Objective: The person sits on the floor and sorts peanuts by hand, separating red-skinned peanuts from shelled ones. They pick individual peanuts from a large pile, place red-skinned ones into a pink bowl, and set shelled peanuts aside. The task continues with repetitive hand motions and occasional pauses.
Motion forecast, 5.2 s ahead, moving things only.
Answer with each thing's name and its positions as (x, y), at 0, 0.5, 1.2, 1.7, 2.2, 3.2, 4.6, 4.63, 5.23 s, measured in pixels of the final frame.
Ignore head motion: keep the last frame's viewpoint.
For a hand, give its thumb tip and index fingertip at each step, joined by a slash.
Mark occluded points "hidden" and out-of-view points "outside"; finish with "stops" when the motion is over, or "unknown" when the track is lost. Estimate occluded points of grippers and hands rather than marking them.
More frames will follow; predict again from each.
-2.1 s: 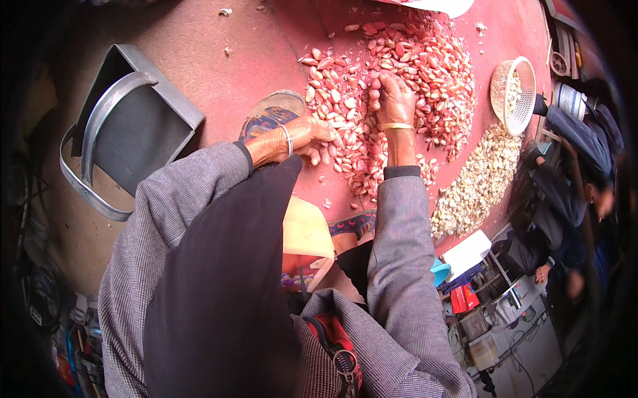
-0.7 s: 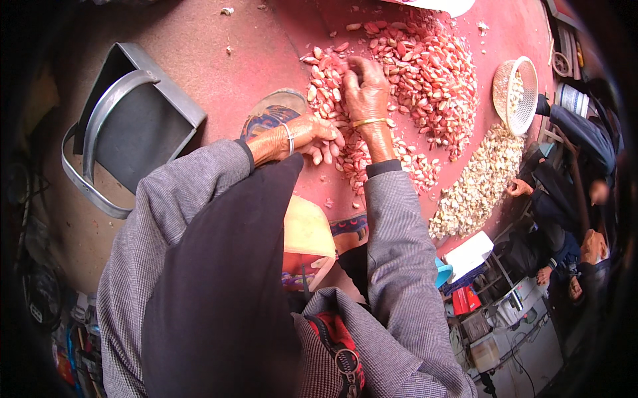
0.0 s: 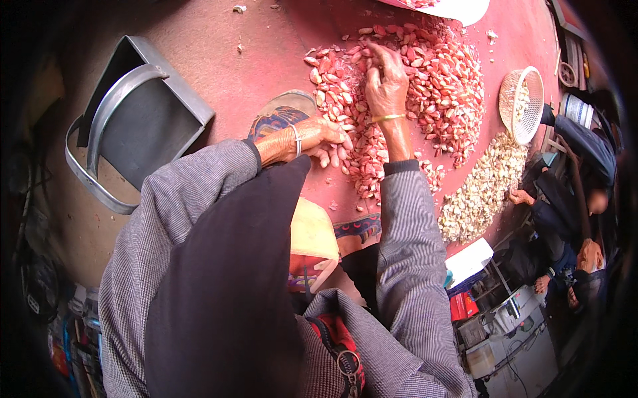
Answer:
left hand: (344, 137)/(347, 148) (344, 137)/(347, 148) (344, 134)/(347, 146) (342, 122)/(348, 140) (343, 119)/(347, 138) (344, 118)/(351, 142) (342, 123)/(348, 145) stops
right hand: (380, 67)/(375, 45) (398, 52)/(391, 30) (369, 84)/(374, 81) (370, 119)/(365, 114) (356, 135)/(350, 130) (369, 78)/(368, 77) (386, 92)/(387, 78) (381, 92)/(385, 79) (369, 88)/(375, 82)

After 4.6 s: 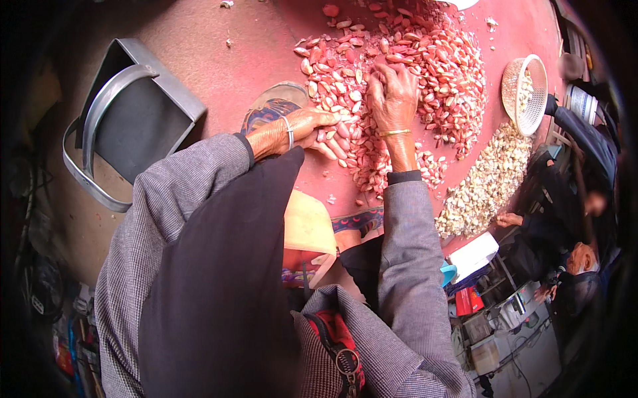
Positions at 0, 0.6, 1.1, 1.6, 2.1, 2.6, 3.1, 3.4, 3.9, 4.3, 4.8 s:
right hand: (377, 81)/(380, 68) (364, 77)/(370, 71) (360, 70)/(366, 64) (356, 121)/(357, 109) (385, 126)/(381, 114) (395, 117)/(392, 107) (364, 105)/(371, 97) (376, 105)/(379, 97) (389, 113)/(389, 102) (368, 132)/(370, 128) (373, 120)/(376, 114)

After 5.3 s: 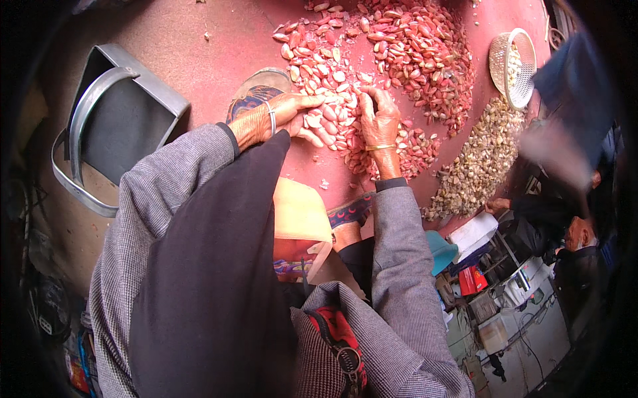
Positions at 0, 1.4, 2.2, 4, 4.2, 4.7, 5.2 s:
left hand: (321, 98)/(332, 119) (374, 13)/(375, 10) (322, 185)/(326, 172) (338, 191)/(337, 182) (337, 191)/(337, 181) (335, 114)/(323, 110) (419, 192)/(442, 184)
right hand: (363, 97)/(365, 93) (386, 151)/(385, 144) (419, 123)/(420, 113) (422, 126)/(421, 118) (419, 126)/(417, 121) (413, 120)/(408, 115) (417, 86)/(408, 83)

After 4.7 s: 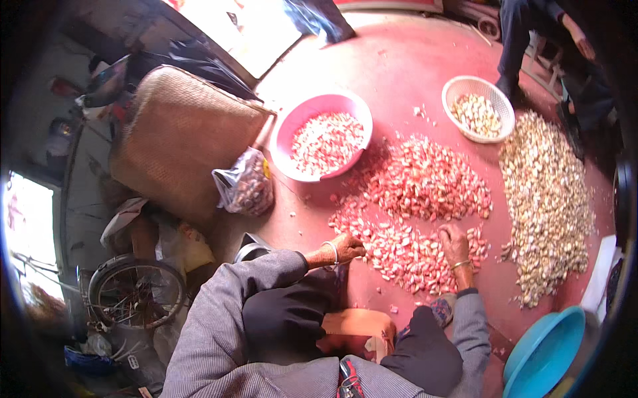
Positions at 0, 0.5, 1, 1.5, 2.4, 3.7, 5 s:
left hand: (364, 251)/(362, 253) (418, 268)/(432, 252) (420, 250)/(422, 237) (396, 238)/(397, 230) (402, 255)/(406, 243) (389, 228)/(386, 233) (392, 243)/(391, 252)
right hand: (439, 230)/(437, 230) (390, 209)/(374, 212) (397, 215)/(384, 212) (406, 218)/(387, 214) (410, 225)/(393, 228) (392, 230)/(381, 228) (375, 256)/(369, 248)

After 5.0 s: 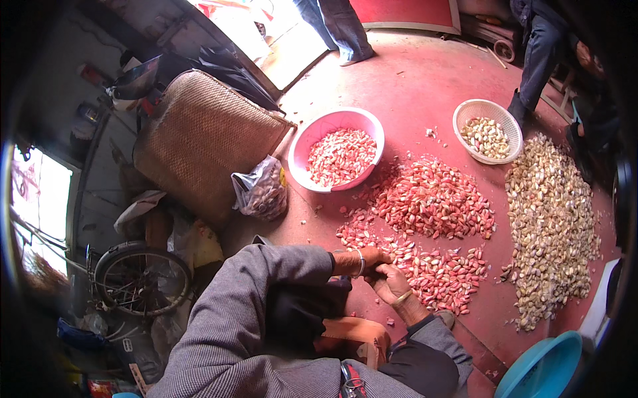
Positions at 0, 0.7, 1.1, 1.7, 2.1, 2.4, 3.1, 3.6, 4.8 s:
left hand: (394, 257)/(393, 265) (351, 263)/(349, 266) (335, 281)/(330, 282) (336, 284)/(331, 284) (349, 284)/(344, 283) (351, 283)/(348, 281) (349, 284)/(350, 280) (310, 213)/(316, 206) (409, 148)/(410, 159)
right hand: (376, 267)/(371, 259) (409, 265)/(408, 259) (454, 243)/(453, 237) (451, 246)/(453, 244) (430, 275)/(430, 278) (382, 206)/(383, 211) (331, 147)/(332, 147) (329, 152)/(327, 134) (412, 144)/(392, 148)

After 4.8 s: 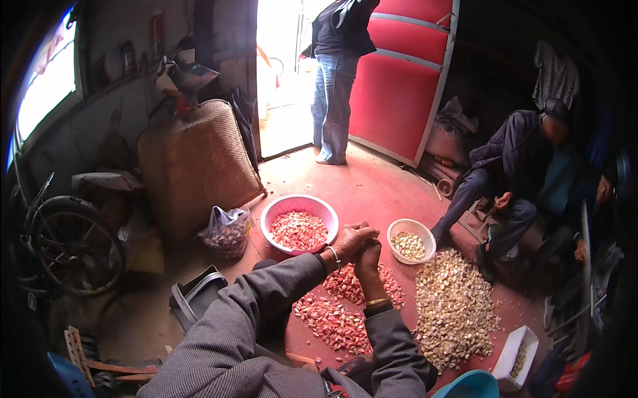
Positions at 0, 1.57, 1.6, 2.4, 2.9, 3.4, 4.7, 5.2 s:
left hand: (376, 232)/(373, 237) (363, 279)/(361, 303) (364, 282)/(361, 305) (364, 286)/(367, 303) (365, 290)/(370, 302) stops
right hand: (369, 233)/(356, 233) (335, 303)/(334, 303) (336, 304)/(334, 301) (331, 305)/(335, 311) (332, 306)/(335, 311) (332, 308)/(334, 307) (328, 302)/(332, 306) (331, 306)/(331, 303)

